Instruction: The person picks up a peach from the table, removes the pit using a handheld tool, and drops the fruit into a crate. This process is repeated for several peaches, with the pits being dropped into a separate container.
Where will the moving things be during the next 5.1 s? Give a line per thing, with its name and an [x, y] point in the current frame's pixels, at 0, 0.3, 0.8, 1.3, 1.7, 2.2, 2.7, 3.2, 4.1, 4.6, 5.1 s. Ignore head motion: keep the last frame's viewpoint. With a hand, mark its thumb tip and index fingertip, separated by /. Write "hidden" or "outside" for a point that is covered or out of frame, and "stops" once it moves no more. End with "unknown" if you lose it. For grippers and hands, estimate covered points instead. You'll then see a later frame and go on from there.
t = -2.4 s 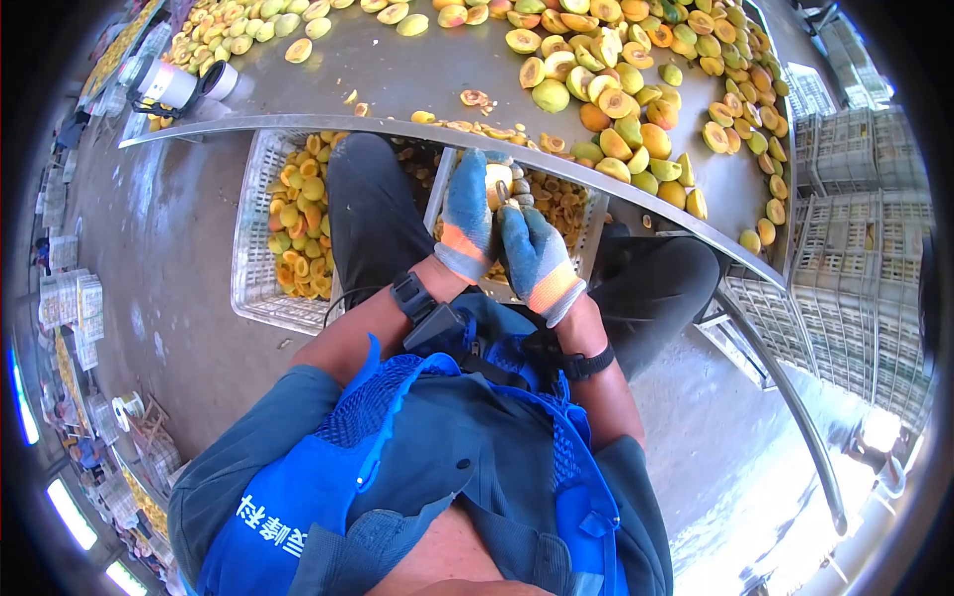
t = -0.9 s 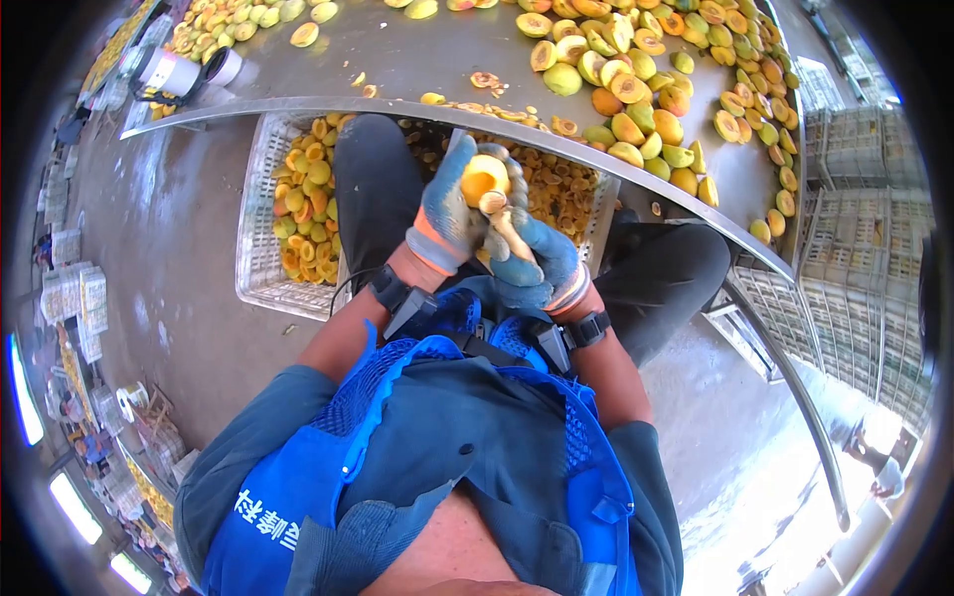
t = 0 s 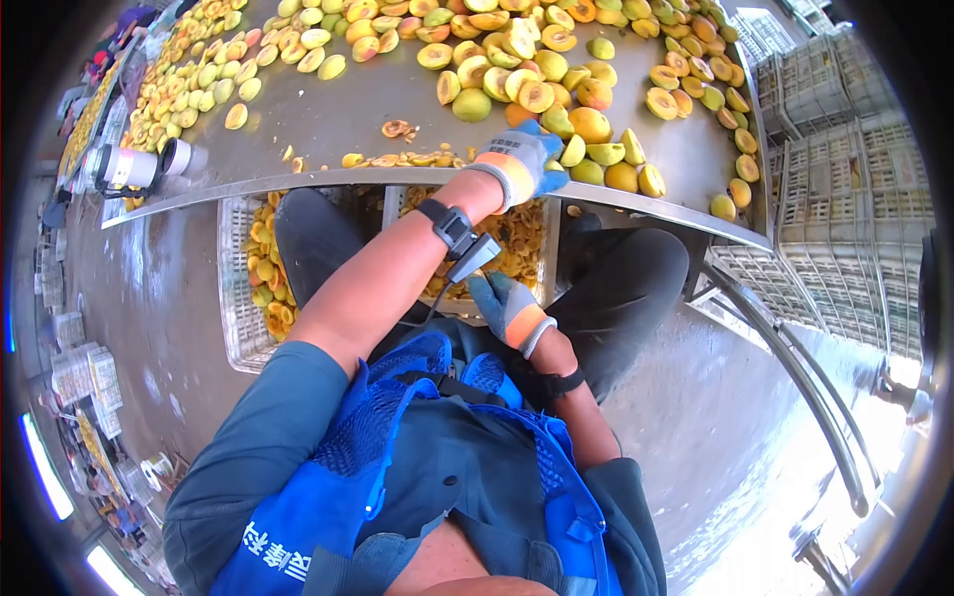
wooden-handled pitting tool: [477, 274] [495, 251] [539, 233] [510, 206] [470, 213] [435, 236] [437, 246] [428, 256] [432, 267] [419, 284] [427, 290]
yellow peach half: [555, 167] [532, 157] [532, 165] [472, 149] [444, 205] [433, 214] [429, 227] [430, 230] [427, 250] stops
left hand: [561, 175]/[552, 146] [521, 165]/[517, 146] [529, 173]/[523, 146] [448, 138]/[473, 134] [427, 209]/[442, 189] [392, 192]/[423, 186] [398, 208]/[434, 214] [401, 214]/[420, 214] [421, 220]/[435, 237] [397, 219]/[427, 235] [407, 223]/[433, 241]
right hand: [471, 284]/[479, 287] [491, 261]/[484, 266] [540, 238]/[521, 252] [506, 219]/[497, 228] [465, 227]/[469, 230] [430, 250]/[442, 250] [431, 260]/[441, 262] [431, 261]/[418, 276] [425, 276]/[431, 285] [424, 267]/[423, 308] [430, 272]/[429, 303]

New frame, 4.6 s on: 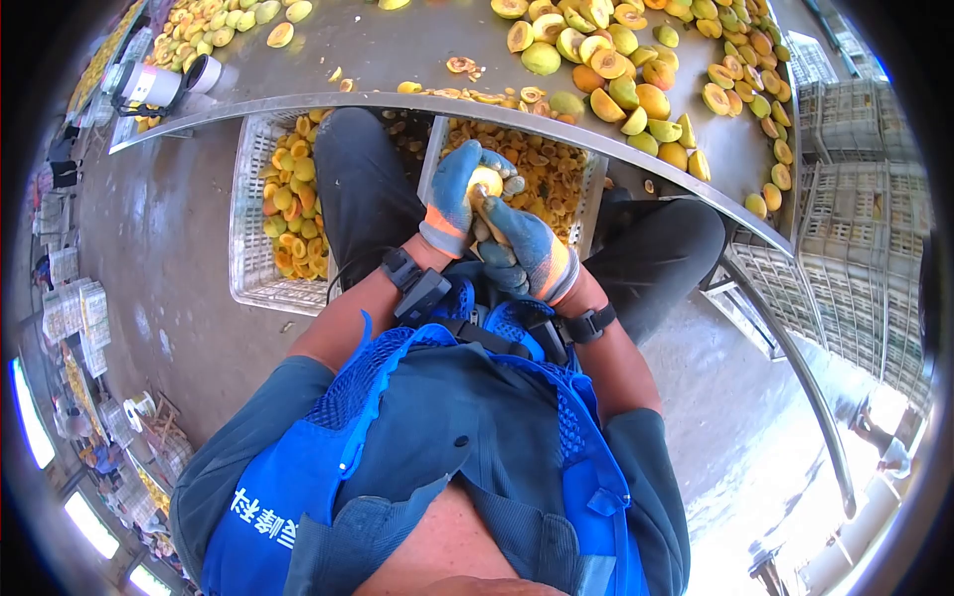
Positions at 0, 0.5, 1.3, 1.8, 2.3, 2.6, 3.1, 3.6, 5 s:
wooden-handled pitting tool: [486, 213] [491, 221] [485, 214] [482, 220] [486, 227] [492, 237] [479, 219] [481, 232] [499, 215]
yellow peach half: [484, 183] [485, 191] [484, 186] [481, 198] [482, 210] [485, 223] [481, 198] [477, 199] [296, 170]
left hand: [470, 145]/[498, 166] [475, 152]/[498, 175] [458, 155]/[493, 170] [473, 153]/[491, 181] [483, 168]/[494, 198] [487, 180]/[499, 209] [459, 158]/[484, 176] [471, 168]/[487, 187] [287, 154]/[297, 149]
right hand: [495, 196]/[486, 239] [497, 204]/[491, 236] [496, 198]/[486, 231] [486, 213]/[477, 251] [484, 235]/[496, 242] [488, 250]/[507, 247] [483, 217]/[473, 247] [487, 213]/[477, 245] [494, 225]/[511, 226]

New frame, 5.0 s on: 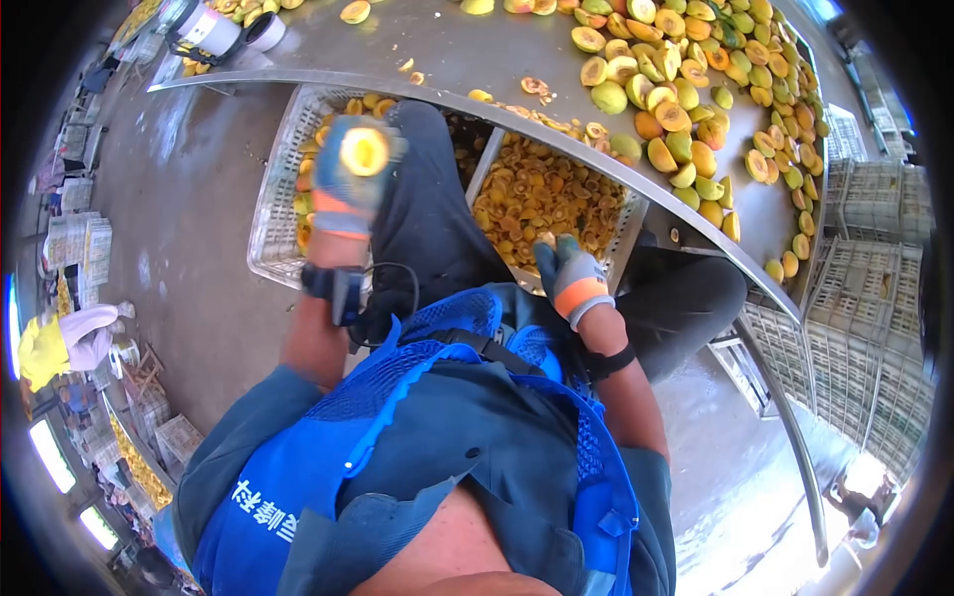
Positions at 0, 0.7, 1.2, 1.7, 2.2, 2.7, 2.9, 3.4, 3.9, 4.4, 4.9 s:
wooden-handled pitting tool: [546, 240] [578, 247] [604, 193] [560, 185] [546, 196] [544, 206] [541, 207] [549, 238] [542, 219] [577, 230] [582, 232]
yellow peach half: [593, 70] [595, 71] [558, 99] [546, 163] [536, 179] [541, 189] [540, 191] [547, 199] [436, 139] hidden hidden
left hand: [358, 132]/[368, 130] [597, 82]/[596, 51] [569, 90]/[570, 86] [527, 139]/[549, 137] [528, 156]/[549, 155] [532, 160]/[551, 170] [529, 159]/[551, 172] [534, 163]/[559, 187] [426, 118]/[447, 115] [364, 135]/[365, 121] [625, 117]/[622, 86]
right hand: [541, 248]/[554, 252] [569, 252]/[573, 257] [596, 205]/[590, 208] [553, 197]/[550, 198] [539, 202]/[527, 206] [546, 212]/[530, 227] [551, 214]/[529, 241] [561, 221]/[545, 251] [547, 224]/[539, 251] [577, 233]/[565, 252] [577, 241]/[568, 249]

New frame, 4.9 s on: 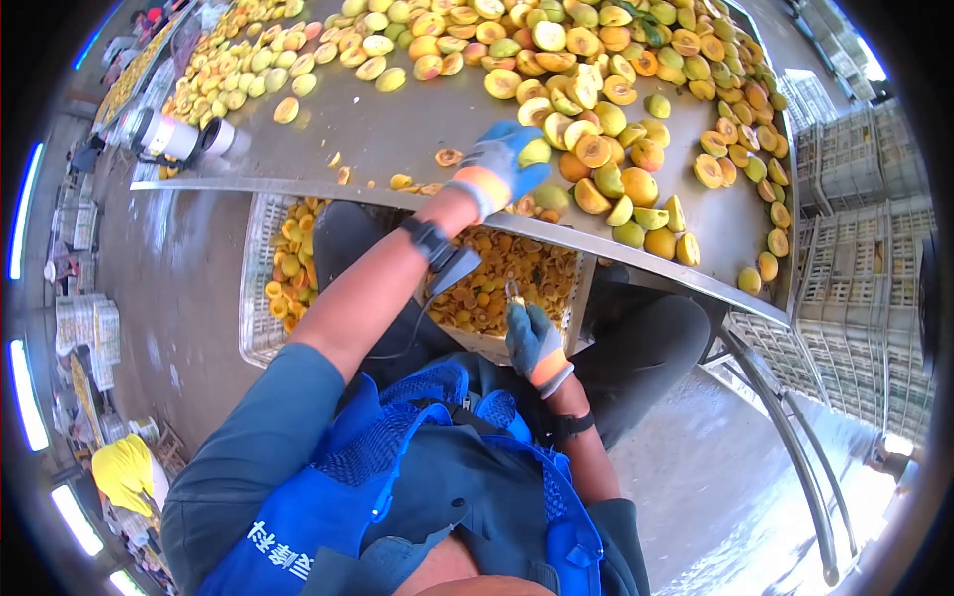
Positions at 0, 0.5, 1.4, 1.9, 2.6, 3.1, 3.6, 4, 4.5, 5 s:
wooden-handled pitting tool: [516, 299] [526, 255] [481, 269] [471, 284] [471, 323] [460, 319] [501, 298] [517, 306] [532, 300] [499, 264]
pale green peach half: [534, 152] [479, 183] [476, 243] [475, 258] [477, 277] [415, 255] hidden hidden hidden hidden
green-skinned peach half: [550, 197] [550, 197] [550, 197] [550, 197] [550, 197] [550, 197] [550, 197] [550, 197] [548, 185] [466, 230]
left hand: [535, 170]/[527, 137] [445, 162]/[488, 159] [451, 234]/[480, 229] [445, 232]/[479, 243] [452, 244]/[492, 263] [378, 227]/[421, 231] [314, 248]/[305, 234] [526, 266]/[531, 245] [558, 196]/[548, 171] [438, 207]/[475, 204]
right hand: [511, 310]/[505, 318] [521, 274]/[513, 274] [476, 282]/[471, 281] [470, 293]/[465, 311] [487, 304]/[466, 338] [475, 318]/[461, 344] [494, 313]/[508, 317] [511, 314]/[521, 317] [526, 307]/[527, 309] [495, 284]/[493, 286]

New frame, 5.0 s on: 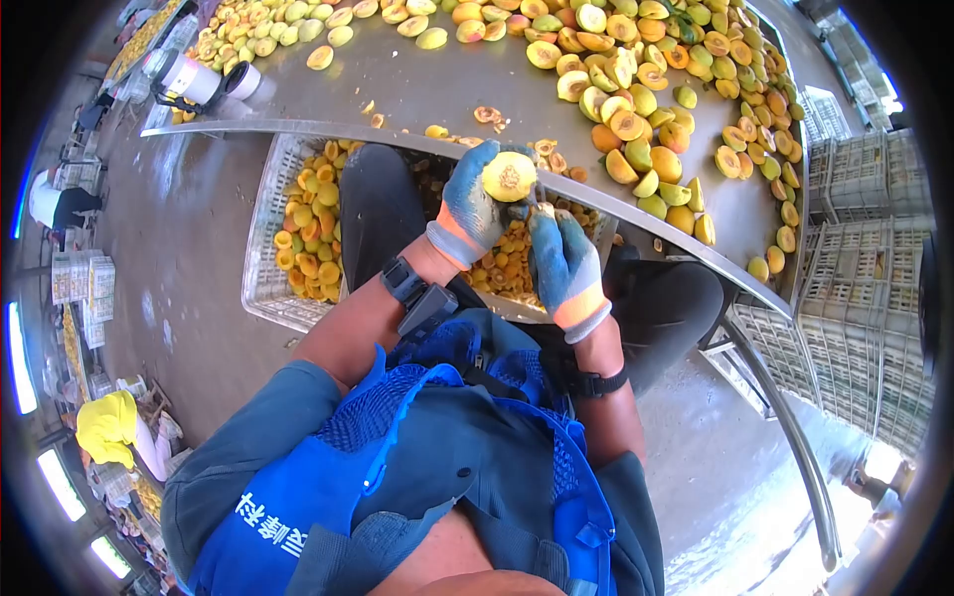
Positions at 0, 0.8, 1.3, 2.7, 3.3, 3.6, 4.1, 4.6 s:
wooden-handled pitting tool: [543, 209] [514, 231] [509, 235] [501, 274] [479, 242] [501, 260] [530, 254] [590, 235]
green-skinned peach half: [508, 176] [502, 212] [500, 218] [500, 241] [455, 214] [408, 197] hidden hidden
left hand: [486, 150]/[522, 151] [497, 186]/[521, 186] [501, 190]/[520, 202] [485, 193]/[517, 233] [448, 180]/[474, 186] [397, 174]/[417, 171] [547, 155]/[544, 136] [610, 176]/[609, 162]
right hand: [538, 226]/[533, 230] [512, 241]/[513, 238] [506, 244]/[501, 254] [514, 260]/[501, 293] [478, 255]/[476, 257] [500, 266]/[516, 270] [528, 260]/[534, 268] [585, 243]/[576, 247]

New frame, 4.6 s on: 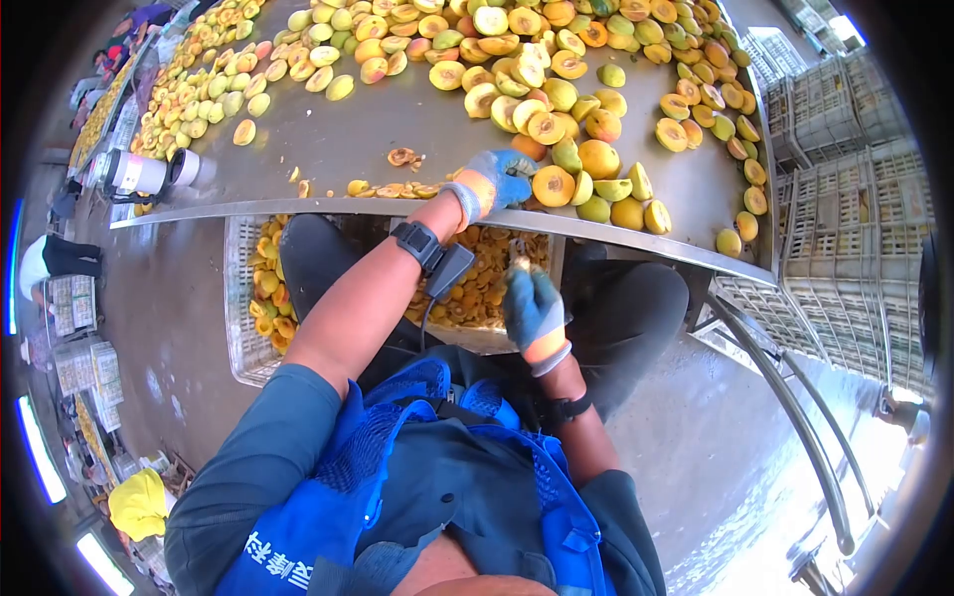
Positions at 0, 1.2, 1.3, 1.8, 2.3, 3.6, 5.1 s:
wooden-handled pitting tool: [519, 262] [468, 262] [468, 263] [448, 275] [440, 282] [439, 288] [437, 316]
orange-fleshed peach half: [553, 186] [439, 253] [442, 254] [435, 258] [431, 266] [436, 270] [443, 296]
left hand: [535, 189]/[533, 173] [418, 239]/[444, 220] [422, 243]/[446, 224] [435, 254]/[440, 243] [414, 243]/[437, 244] [414, 245]/[439, 246] [447, 254]/[460, 288]
right hand: [514, 272]/[508, 278] [462, 276]/[469, 274] [459, 278]/[464, 273] [441, 289]/[444, 288] [437, 293]/[430, 310] [444, 291]/[439, 322] [436, 314]/[440, 345]

